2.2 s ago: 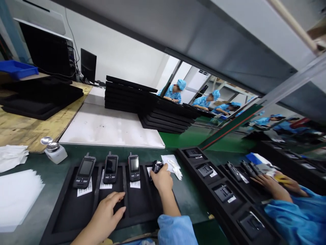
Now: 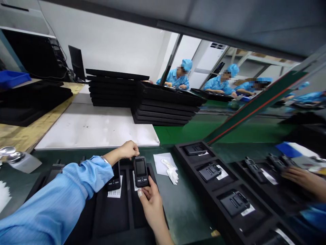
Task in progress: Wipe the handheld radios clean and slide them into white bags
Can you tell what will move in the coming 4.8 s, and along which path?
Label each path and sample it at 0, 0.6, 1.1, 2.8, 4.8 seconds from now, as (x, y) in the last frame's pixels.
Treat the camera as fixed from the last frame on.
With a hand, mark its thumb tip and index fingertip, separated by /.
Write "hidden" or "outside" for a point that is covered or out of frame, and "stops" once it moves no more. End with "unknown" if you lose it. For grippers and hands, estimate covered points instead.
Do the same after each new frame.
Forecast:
white wiping cloth: (173, 176) (173, 174) (175, 185) hidden hidden
left hand: (140, 153)/(138, 154) (136, 158)/(138, 155) (143, 216)/(144, 192) unknown
right hand: (141, 189)/(148, 176) (177, 176)/(178, 172) (177, 186)/(177, 185) unknown

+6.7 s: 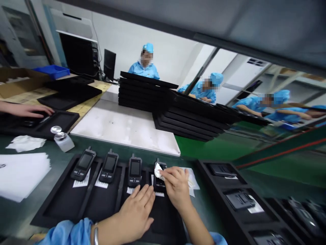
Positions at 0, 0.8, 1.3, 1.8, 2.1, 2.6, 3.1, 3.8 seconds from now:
white wiping cloth: (158, 170) (137, 161) (130, 167) (134, 162) (134, 171) (123, 164) (107, 156) (109, 156)
left hand: (153, 216)/(155, 191) (140, 213)/(142, 189) (140, 213)/(141, 189) (139, 214)/(140, 189) (139, 213)/(140, 189) (118, 204)/(121, 183) (113, 202)/(114, 181) (111, 201)/(114, 182)
right hand: (163, 172)/(155, 169) (142, 165)/(135, 166) (137, 168)/(130, 167) (141, 162)/(134, 161) (141, 167)/(134, 167) (127, 163)/(120, 162) (113, 162)/(105, 162) (115, 157)/(108, 158)

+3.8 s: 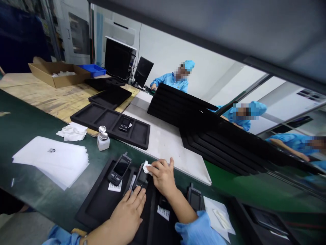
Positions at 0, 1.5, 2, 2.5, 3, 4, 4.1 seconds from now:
white wiping cloth: (146, 167) (142, 184) (115, 169) (119, 177) (127, 162) (124, 170) (121, 172)
left hand: (143, 217)/(146, 196) (136, 214)/(142, 196) (114, 202)/(118, 183) (114, 202)/(118, 185) (112, 202)/(118, 185) (109, 200)/(117, 184) (109, 200)/(117, 183)
right hand: (152, 170)/(145, 169) (152, 185)/(143, 182) (122, 171)/(115, 168) (122, 176)/(115, 173) (132, 165)/(126, 163) (130, 174)/(123, 171) (129, 176)/(121, 173)

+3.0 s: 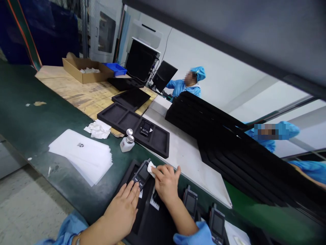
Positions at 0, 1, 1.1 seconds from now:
white wiping cloth: (151, 168) (148, 175) (145, 178)
right hand: (157, 172)/(150, 169) (154, 181)/(147, 177) (153, 183)/(145, 178)

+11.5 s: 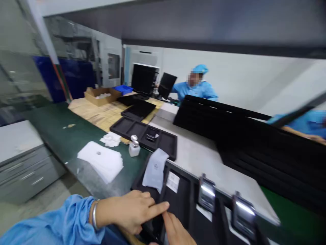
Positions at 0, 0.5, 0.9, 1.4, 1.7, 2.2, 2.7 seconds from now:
black handheld radio: (153, 235) (145, 214) (140, 201) (134, 186) (128, 194) (136, 194) (136, 189)
white bag: (101, 160) (101, 161) (100, 160) (104, 164) (103, 169) (109, 178) (130, 183)

